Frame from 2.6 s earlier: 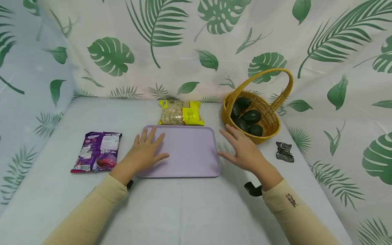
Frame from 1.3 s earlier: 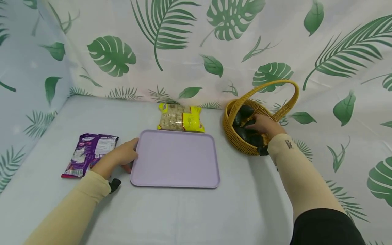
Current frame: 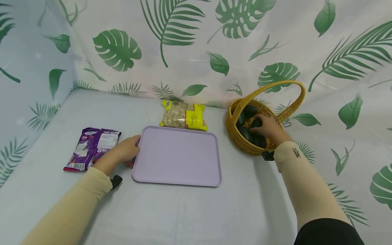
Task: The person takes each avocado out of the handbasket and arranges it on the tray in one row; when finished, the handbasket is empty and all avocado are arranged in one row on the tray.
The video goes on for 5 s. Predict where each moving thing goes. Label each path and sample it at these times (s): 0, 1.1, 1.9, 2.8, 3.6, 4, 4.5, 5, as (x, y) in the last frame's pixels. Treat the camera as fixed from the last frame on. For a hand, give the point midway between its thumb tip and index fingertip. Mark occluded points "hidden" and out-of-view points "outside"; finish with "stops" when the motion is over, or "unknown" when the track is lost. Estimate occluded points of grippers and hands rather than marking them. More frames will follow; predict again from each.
dark green avocado: (257, 124) (178, 155) (140, 166) stops
right hand: (258, 122) (180, 154) (142, 163) (162, 157) (244, 135) (262, 133) stops

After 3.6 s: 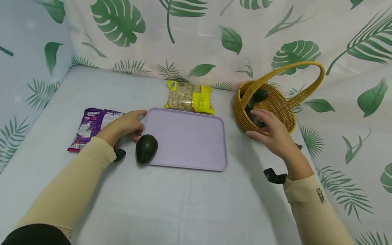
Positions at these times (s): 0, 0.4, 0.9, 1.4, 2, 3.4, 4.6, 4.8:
dark green avocado: (268, 128) (268, 128) (268, 125) (270, 124) (270, 118) (166, 156) (166, 153) (166, 153)
right hand: (255, 122) (273, 120) (269, 124) (271, 122) (273, 114) (171, 157) (174, 153) (182, 147)

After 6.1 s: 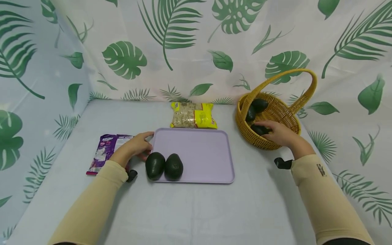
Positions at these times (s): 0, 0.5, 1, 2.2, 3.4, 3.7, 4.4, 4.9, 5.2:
dark green avocado: (259, 129) (260, 128) (264, 123) (196, 163) (192, 165) stops
right hand: (264, 130) (263, 128) (269, 119) (202, 160) (196, 164) (198, 162) (242, 133) (265, 111) (259, 108)

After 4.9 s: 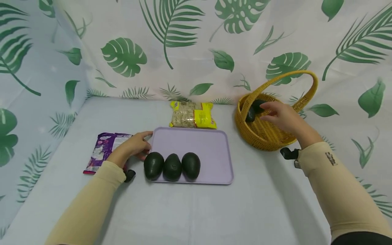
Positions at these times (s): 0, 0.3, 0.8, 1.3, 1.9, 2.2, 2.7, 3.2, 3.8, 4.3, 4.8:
dark green avocado: (250, 114) (250, 114) (250, 110) (249, 110) (252, 110) (255, 111) (259, 113) (266, 118) (251, 132) (222, 154) (211, 167)
right hand: (266, 112) (259, 109) (250, 111) (248, 111) (252, 110) (257, 109) (263, 112) (269, 115) (255, 131) (226, 154) (215, 165)

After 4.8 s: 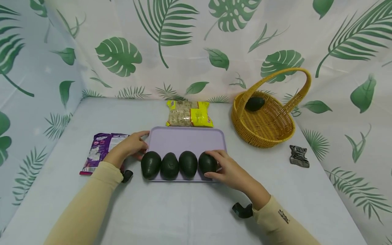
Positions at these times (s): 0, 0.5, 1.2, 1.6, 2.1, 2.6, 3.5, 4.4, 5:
right hand: (212, 163) (210, 164) (211, 168) (213, 166) (225, 155) (250, 132) (266, 96) (259, 105) (256, 106)

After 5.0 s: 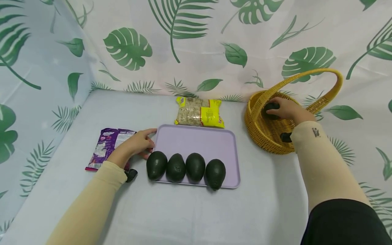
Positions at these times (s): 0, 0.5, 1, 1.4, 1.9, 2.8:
dark green avocado: (271, 111) (272, 113) (273, 113) (276, 113) (280, 118) (250, 158)
right hand: (273, 108) (275, 110) (274, 109) (278, 108) (283, 111) (256, 153)

